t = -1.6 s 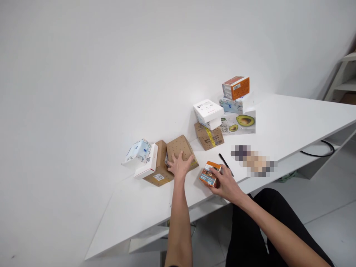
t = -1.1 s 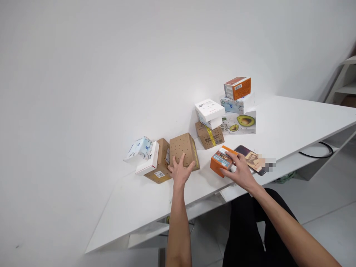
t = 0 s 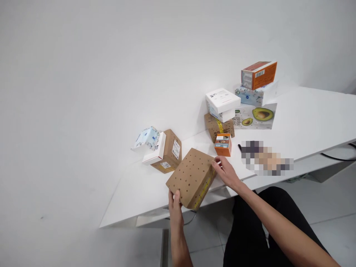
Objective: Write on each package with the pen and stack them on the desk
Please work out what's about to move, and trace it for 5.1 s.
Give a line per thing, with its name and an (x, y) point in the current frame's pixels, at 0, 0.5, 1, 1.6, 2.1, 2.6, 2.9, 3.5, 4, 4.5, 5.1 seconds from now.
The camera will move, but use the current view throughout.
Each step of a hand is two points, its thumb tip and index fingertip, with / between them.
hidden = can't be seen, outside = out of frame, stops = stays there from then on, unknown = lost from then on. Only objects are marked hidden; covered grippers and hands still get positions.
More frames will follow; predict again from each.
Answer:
dotted brown cardboard box with yellow tape: (192, 179) (204, 169) (202, 169) (207, 175) (204, 172) (205, 171) (204, 171) (200, 173) (201, 169) (202, 168) (208, 163)
black pen: (241, 151) (241, 151) (241, 151) (241, 151) (241, 151) (241, 151) (241, 151) (241, 151) (241, 151) (242, 156) (252, 137)
left hand: (176, 189)/(171, 183) (187, 189)/(179, 177) (181, 184)/(179, 177) (180, 194)/(184, 190) (181, 192)/(180, 185) (192, 195)/(186, 189) (192, 194)/(186, 189) (180, 195)/(172, 188) (189, 184)/(185, 175) (191, 181)/(187, 171) (203, 170)/(202, 161)
right hand: (213, 161)/(213, 162) (236, 171)/(230, 169) (233, 169)/(226, 167) (236, 172)/(227, 168) (231, 173)/(224, 166) (233, 179)/(227, 163) (231, 178)/(226, 164) (223, 183)/(219, 179) (233, 179)/(236, 185) (243, 162)/(246, 163) (250, 147)/(244, 146)

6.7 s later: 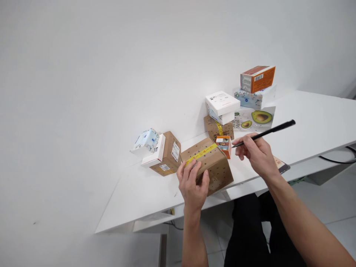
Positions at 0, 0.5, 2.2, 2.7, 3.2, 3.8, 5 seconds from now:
dotted brown cardboard box with yellow tape: (207, 165) (208, 164) (196, 154) (202, 152) (208, 150) (210, 150) (192, 178)
black pen: (264, 133) (241, 161) stops
smartphone with banknote-patterned case: (279, 165) (279, 165) (230, 192) (213, 186) (212, 185) (212, 184) (273, 159)
right hand: (241, 139)/(237, 146) (239, 165)/(242, 163) (232, 174)/(210, 181) (215, 167)/(198, 174) (214, 166)/(196, 172) (214, 165)/(195, 170) (248, 161)/(248, 155)

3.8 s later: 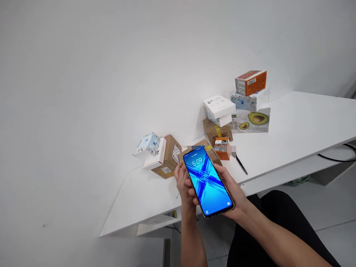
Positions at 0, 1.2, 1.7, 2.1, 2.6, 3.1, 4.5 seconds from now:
dotted brown cardboard box with yellow tape: (207, 151) (191, 177) (197, 168) (198, 155) (198, 143) stops
small orange box: (222, 148) (222, 148) (222, 148) (222, 148) (221, 144) (216, 150) (194, 130)
smartphone with banknote-patterned case: (207, 182) (270, 159) stops
blue and white tissue pack: (147, 145) (147, 145) (147, 145) (147, 145) (147, 145) (147, 145) (197, 168)
left hand: (193, 172)/(194, 165) (186, 201)/(179, 197) (196, 197)/(187, 192) unknown
right hand: (211, 164)/(193, 170) (246, 161)/(245, 155) (214, 179)/(212, 166) (219, 168)/(215, 160) (213, 153)/(215, 146) (214, 154)/(216, 145) (233, 164)/(230, 166)

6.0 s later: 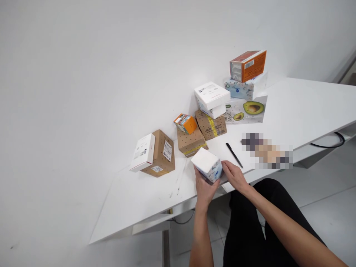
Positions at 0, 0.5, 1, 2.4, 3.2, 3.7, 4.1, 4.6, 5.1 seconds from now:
black pen: (234, 155) (234, 155) (234, 155) (232, 153) (232, 139) (204, 145) (201, 146) (201, 146) (221, 144)
right hand: (223, 164)/(218, 165) (228, 161)/(225, 158) (228, 164)/(224, 158) (228, 162)/(227, 156) (222, 147)/(224, 146) (196, 150)/(198, 156) (195, 153)/(199, 159) (194, 153)/(199, 159) (221, 151)/(224, 153)

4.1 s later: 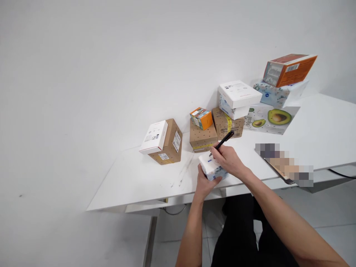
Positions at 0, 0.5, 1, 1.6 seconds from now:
black pen: (222, 142) (221, 143) (236, 146) (235, 156)
right hand: (212, 148)/(214, 155) (211, 148)/(214, 155) (234, 153)/(236, 156) (266, 165)/(276, 158)

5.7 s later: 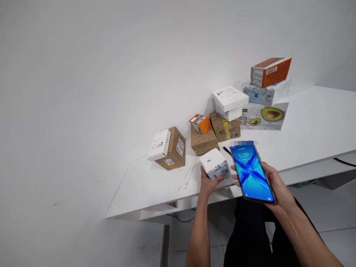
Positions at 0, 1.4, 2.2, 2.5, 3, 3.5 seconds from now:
smartphone with banknote-patterned case: (253, 173) (273, 158) stops
blue and white tissue pack: (215, 165) (199, 127) stops
flat white box with printed label: (159, 145) (159, 145) (162, 143) (196, 162) (214, 179) (217, 179)
left hand: (222, 176)/(210, 164) (192, 132)/(193, 121) (164, 148)/(155, 143) (193, 183)/(184, 160) (203, 198)/(188, 182) (209, 201)/(195, 189)
right hand: (258, 162)/(240, 160) (244, 165)/(243, 170) (247, 163)/(247, 170) (248, 163)/(247, 169) (248, 163)/(247, 169) (242, 175)/(238, 168)

